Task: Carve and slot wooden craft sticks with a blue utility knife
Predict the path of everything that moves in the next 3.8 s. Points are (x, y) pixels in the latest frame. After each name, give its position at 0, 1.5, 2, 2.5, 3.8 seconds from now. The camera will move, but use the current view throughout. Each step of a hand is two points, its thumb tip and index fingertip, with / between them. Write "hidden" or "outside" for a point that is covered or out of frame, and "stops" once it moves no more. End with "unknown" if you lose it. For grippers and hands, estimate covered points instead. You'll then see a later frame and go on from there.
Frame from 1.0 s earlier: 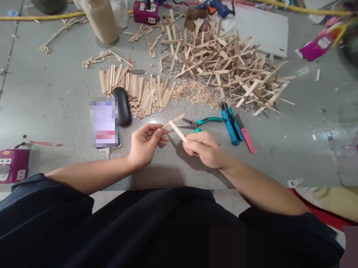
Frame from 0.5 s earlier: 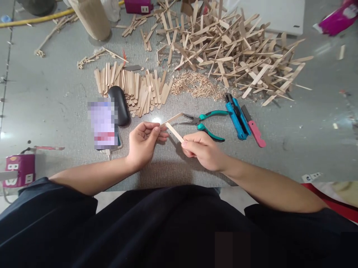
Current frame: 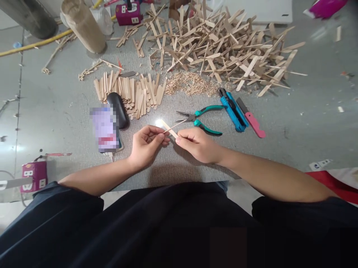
slotted wooden craft stick: (175, 127) (169, 142) stops
plain wooden craft stick: (171, 131) (168, 143) stops
teal-handled pliers: (197, 118) (197, 118) (197, 118) (190, 95) (219, 137)
left hand: (171, 132)/(163, 133) (305, 241)/(279, 211) (212, 158)/(218, 157) (184, 104)/(191, 103) (168, 150)/(161, 139)

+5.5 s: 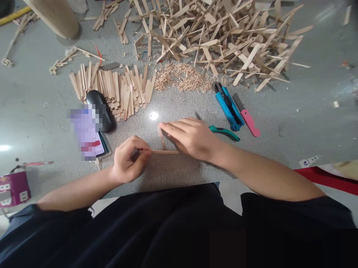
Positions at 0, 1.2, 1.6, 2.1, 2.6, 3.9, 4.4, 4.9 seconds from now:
slotted wooden craft stick: (162, 139) (147, 127) stops
plain wooden craft stick: (163, 152) (170, 157) (166, 159) (164, 153) (162, 150) stops
blue utility knife: (228, 107) (237, 94) (194, 148) (185, 145) hidden (203, 164) (198, 167) (198, 167)
left hand: (147, 149)/(148, 152) (160, 160)/(160, 154) (176, 190)/(170, 163) (171, 184)/(176, 158) (170, 181)/(175, 154) (169, 184)/(175, 158) (170, 183)/(173, 160) (169, 184)/(176, 159)
right hand: (171, 134)/(158, 129) (219, 92)/(225, 89) (186, 139)/(181, 140) (176, 144)/(178, 139) unknown

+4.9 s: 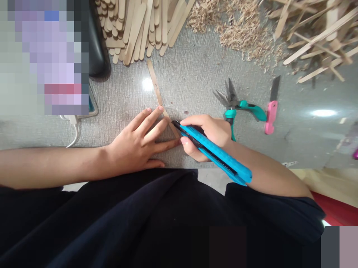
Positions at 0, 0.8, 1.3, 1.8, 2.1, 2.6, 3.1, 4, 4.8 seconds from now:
blue utility knife: (215, 153) (213, 155) (212, 156) (209, 157) (208, 157) (208, 158) (209, 161) (209, 164) (215, 163)
right hand: (180, 138)/(179, 128) (180, 136)/(176, 128) (180, 135)/(177, 128) (180, 136)/(178, 130) (181, 136)/(176, 131) (182, 137)/(176, 133) (183, 138)/(177, 136) (183, 140)/(177, 137) (183, 140)/(181, 132)

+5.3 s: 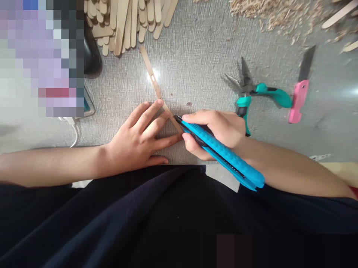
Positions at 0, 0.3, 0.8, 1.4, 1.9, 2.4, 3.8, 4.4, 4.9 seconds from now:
blue utility knife: (222, 153) (218, 154) (210, 160) (213, 165) (226, 159) (228, 157) (223, 152) (216, 157) (216, 159)
right hand: (184, 131)/(181, 125) (184, 132)/(179, 125) (183, 136)/(176, 131) (185, 138)/(179, 134) (188, 135)/(183, 127) (189, 133)/(186, 128) (186, 131)/(181, 124) (184, 134)/(179, 128) (186, 135)/(181, 131)

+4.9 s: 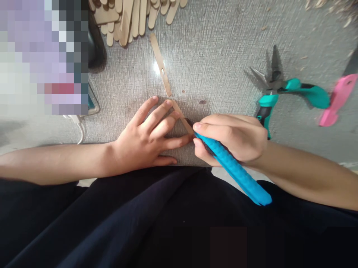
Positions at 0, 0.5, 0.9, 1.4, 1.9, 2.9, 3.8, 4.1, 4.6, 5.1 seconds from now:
blue utility knife: (231, 167) (231, 173) (224, 168) (224, 166) (226, 165) (235, 166) (236, 167) (236, 170) stops
left hand: (177, 163)/(193, 133) (175, 164)/(186, 136) (175, 163)/(184, 135) (175, 163)/(185, 135) (176, 163)/(185, 135) (180, 166)/(185, 133) (178, 164)/(186, 134) stops
right hand: (196, 136)/(192, 134) (195, 139)/(190, 138) (196, 139)/(185, 136) (196, 137)/(187, 135) (196, 137)/(190, 132) (199, 140)/(188, 133) (204, 143)/(190, 135) (203, 142)/(189, 137) (201, 143)/(190, 137) (199, 143)/(190, 139)

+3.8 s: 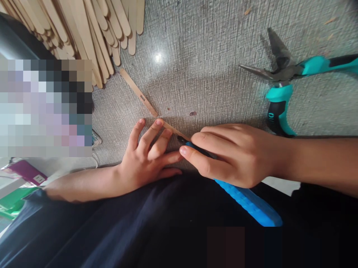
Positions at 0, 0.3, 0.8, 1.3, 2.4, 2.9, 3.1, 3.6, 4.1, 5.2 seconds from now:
plain wooden craft stick: (176, 132) (176, 132) (176, 132) (176, 132) (178, 129) (180, 120) (174, 133) (175, 139) stops
blue utility knife: (232, 188) (234, 190) (236, 190) (236, 192) (248, 192) (247, 172) (247, 175) (235, 183) (246, 181) (231, 184)
left hand: (185, 173)/(184, 146) (184, 173)/(185, 146) (184, 174)/(186, 146) (183, 174)/(186, 147) (183, 173)/(189, 143) (184, 172)/(182, 146) (175, 168)/(172, 149) (174, 146)/(172, 114) (178, 152)/(176, 120) (177, 152)/(177, 120)
right hand: (198, 160)/(183, 153) (199, 158)/(183, 154) (197, 157)/(184, 154) (196, 157)/(185, 155) (198, 154)/(188, 153) (196, 140)/(183, 137) (194, 143)/(184, 141) (189, 155)/(178, 154) (192, 153)/(176, 155) (187, 156)/(179, 158)

